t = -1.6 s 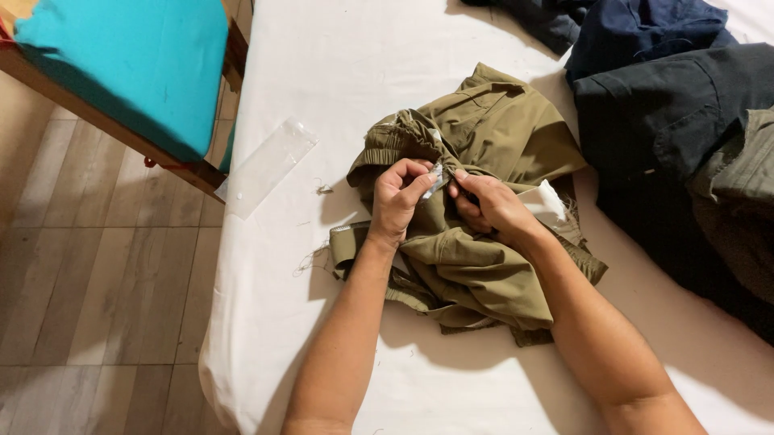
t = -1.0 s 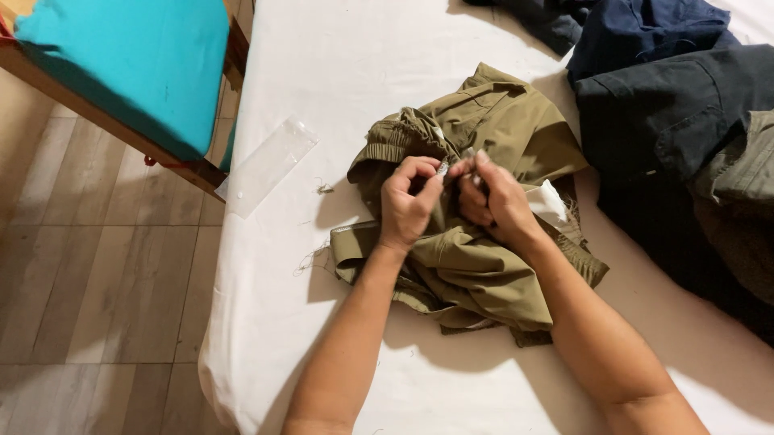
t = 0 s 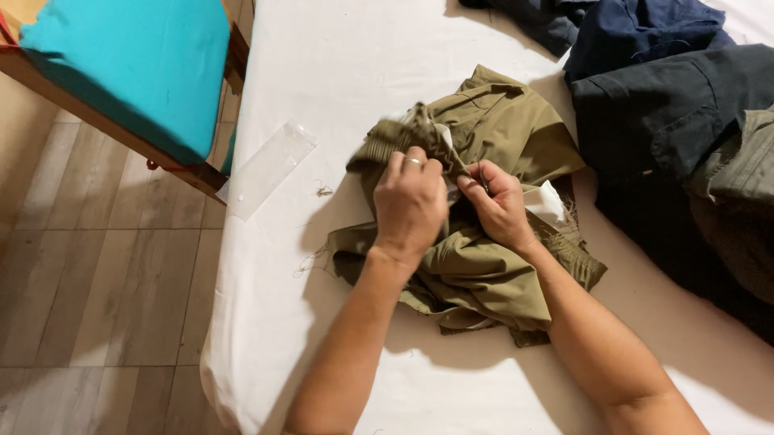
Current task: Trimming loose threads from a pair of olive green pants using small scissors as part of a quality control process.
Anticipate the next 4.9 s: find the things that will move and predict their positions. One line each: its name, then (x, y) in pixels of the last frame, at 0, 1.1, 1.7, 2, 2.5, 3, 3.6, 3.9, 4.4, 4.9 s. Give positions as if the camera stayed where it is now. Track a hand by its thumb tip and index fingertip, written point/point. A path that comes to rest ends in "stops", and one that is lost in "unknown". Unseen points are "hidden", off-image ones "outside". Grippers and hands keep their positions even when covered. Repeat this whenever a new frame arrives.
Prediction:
small black thread scissors: hidden hidden (463, 192) (464, 191) (464, 192) (466, 187) (507, 156) (496, 164) (492, 163) (523, 180)
left hand: (436, 176)/(436, 176) (444, 169)/(445, 167) (435, 166)/(434, 170) (437, 169)/(436, 171) (440, 170)/(440, 174) (439, 169)/(438, 172) (451, 165)/(450, 169) (458, 174)/(443, 171) (449, 169)/(459, 160) (447, 165)/(444, 166)
right hand: (463, 177)/(459, 181) (506, 148)/(490, 152) (461, 162)/(460, 208) (460, 163)/(460, 211) (464, 169)/(449, 194) (470, 164)/(453, 193) (488, 151)/(480, 160) (475, 159)/(469, 166) (473, 163)/(468, 173) (531, 146)/(491, 157)

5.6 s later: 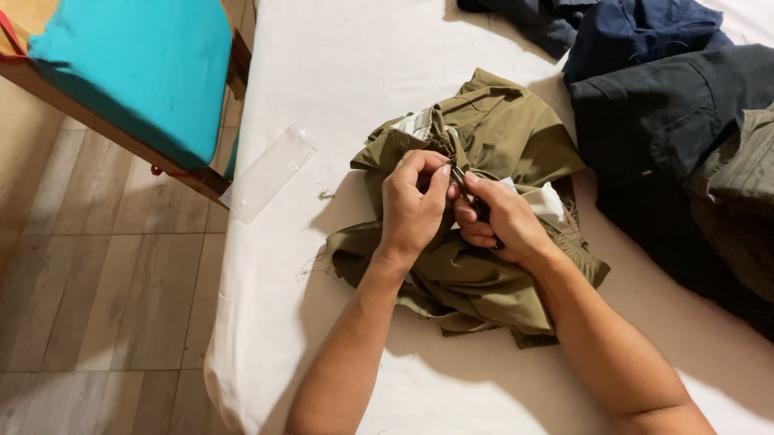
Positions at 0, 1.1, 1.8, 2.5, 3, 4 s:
small black thread scissors: (473, 198) (476, 196) (478, 197) (491, 176) (486, 176) (495, 172)
left hand: (444, 165)/(442, 176) (444, 167)/(441, 181) (448, 170)/(446, 183) (447, 182)/(446, 191) (464, 176)/(446, 169) (461, 173)/(444, 180)
right hand: (469, 173)/(452, 193) (472, 169)/(457, 189) (471, 170)/(458, 189) (467, 172)/(469, 171) (466, 178)/(466, 177) (462, 174)/(464, 167)

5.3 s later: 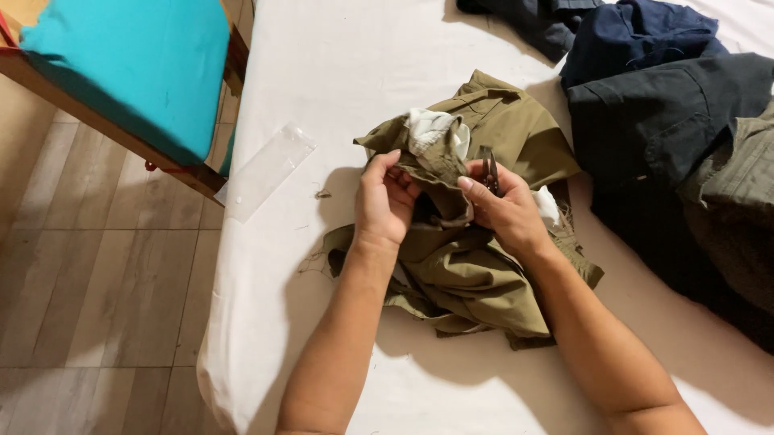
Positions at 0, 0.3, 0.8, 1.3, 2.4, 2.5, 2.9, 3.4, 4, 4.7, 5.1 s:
small black thread scissors: (490, 173) (477, 187) (484, 184) (500, 178) (489, 169) (490, 168) (510, 167) (489, 185) (465, 206) stops
left hand: (398, 148)/(391, 162) (369, 135)/(366, 142) (423, 183)/(409, 186) (453, 197)/(447, 172) (438, 191)/(444, 188) (429, 187)/(435, 185) (438, 191)/(431, 194) (440, 192)/(441, 188) stops
right hand: (464, 179)/(464, 167) (454, 202)/(452, 164) (460, 186)/(458, 165) (470, 176)/(468, 168) (468, 176)/(466, 179) (470, 174)/(469, 177) (473, 176)/(479, 169) (501, 161)/(481, 167) (459, 188)/(452, 213) (452, 191)/(449, 213) (451, 191)/(449, 214)

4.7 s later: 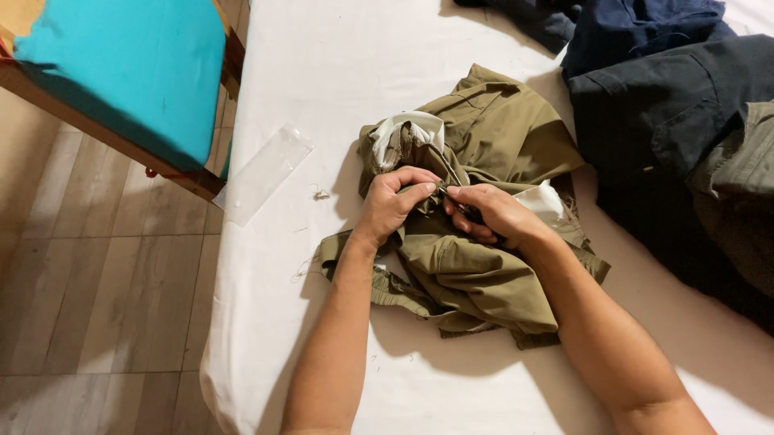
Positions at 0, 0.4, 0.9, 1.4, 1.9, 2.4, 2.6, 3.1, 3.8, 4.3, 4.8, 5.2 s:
small black thread scissors: (464, 207) (464, 208) (464, 206) (464, 204) (470, 191) (450, 197) (450, 203) (451, 203) (453, 203) (454, 201) (457, 204) (459, 194)
left hand: (434, 187)/(437, 186) (434, 188)/(437, 188) (435, 189)/(437, 188) (431, 186)/(434, 186) (414, 170)/(419, 170) (412, 170)/(414, 172) (409, 170)/(411, 173) (409, 170)/(411, 172) (410, 172)/(411, 173) (412, 174)/(413, 175) (412, 174)/(415, 174) (388, 164)/(396, 170)
right hand: (451, 188)/(449, 212) (450, 189)/(449, 212) (451, 190)/(448, 211) (453, 186)/(448, 204) (464, 168)/(453, 189) (442, 177)/(434, 207) (438, 185)/(433, 210) (441, 184)/(436, 207) (441, 183)/(435, 208) (443, 182)/(437, 206) (442, 182)/(438, 204) (449, 169)/(440, 194)

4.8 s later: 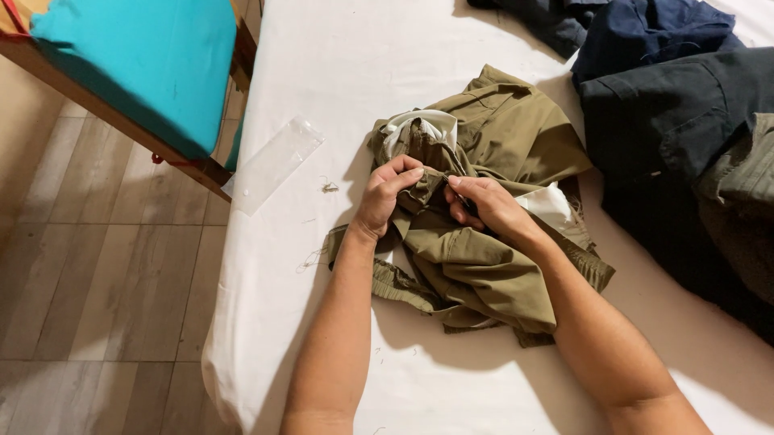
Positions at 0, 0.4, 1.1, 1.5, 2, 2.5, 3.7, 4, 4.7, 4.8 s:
small black thread scissors: (466, 201) (468, 191) (457, 179) (447, 195) (460, 182) (461, 184) (459, 195) (459, 196) (469, 181) (468, 180)
left hand: (422, 169)/(425, 169) (400, 157)/(407, 164) (396, 154)/(403, 161) (393, 155)/(399, 162) (426, 198)/(402, 188) (425, 188)/(421, 185) (422, 174)/(428, 175) (423, 175)/(429, 176) (393, 157)/(396, 156) (401, 159)/(404, 160)
right hand: (452, 178)/(447, 200) (460, 166)/(449, 190) (452, 162)/(438, 190) (435, 175)/(436, 207) (449, 162)/(441, 193) (452, 162)/(444, 194) (441, 175)/(444, 205) (440, 174)/(443, 204) (457, 152)/(450, 181) (459, 151)/(450, 181)

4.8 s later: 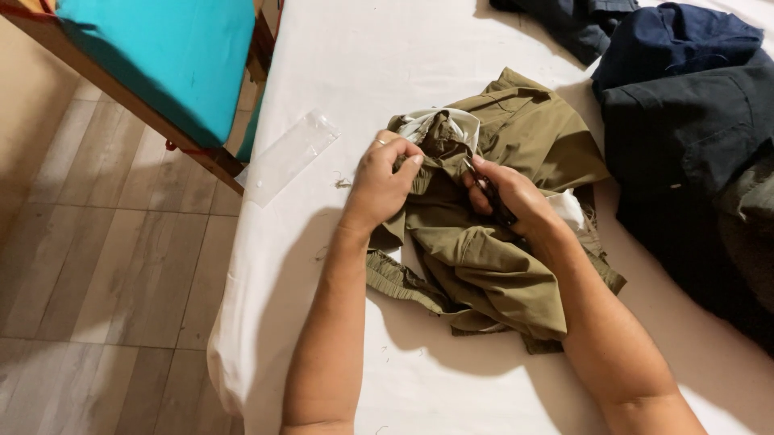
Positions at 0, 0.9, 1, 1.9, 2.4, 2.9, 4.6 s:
small black thread scissors: (484, 185) (471, 187) (471, 187) (471, 185) (471, 185) (475, 190) (519, 158)
left hand: (418, 161)/(421, 162) (431, 156)/(430, 161) stops
right hand: (477, 155)/(465, 185) (469, 165)/(456, 192) (469, 165)/(456, 192) (469, 164)/(456, 189) (469, 163)/(457, 188) (467, 164)/(459, 186) (500, 164)/(505, 157)

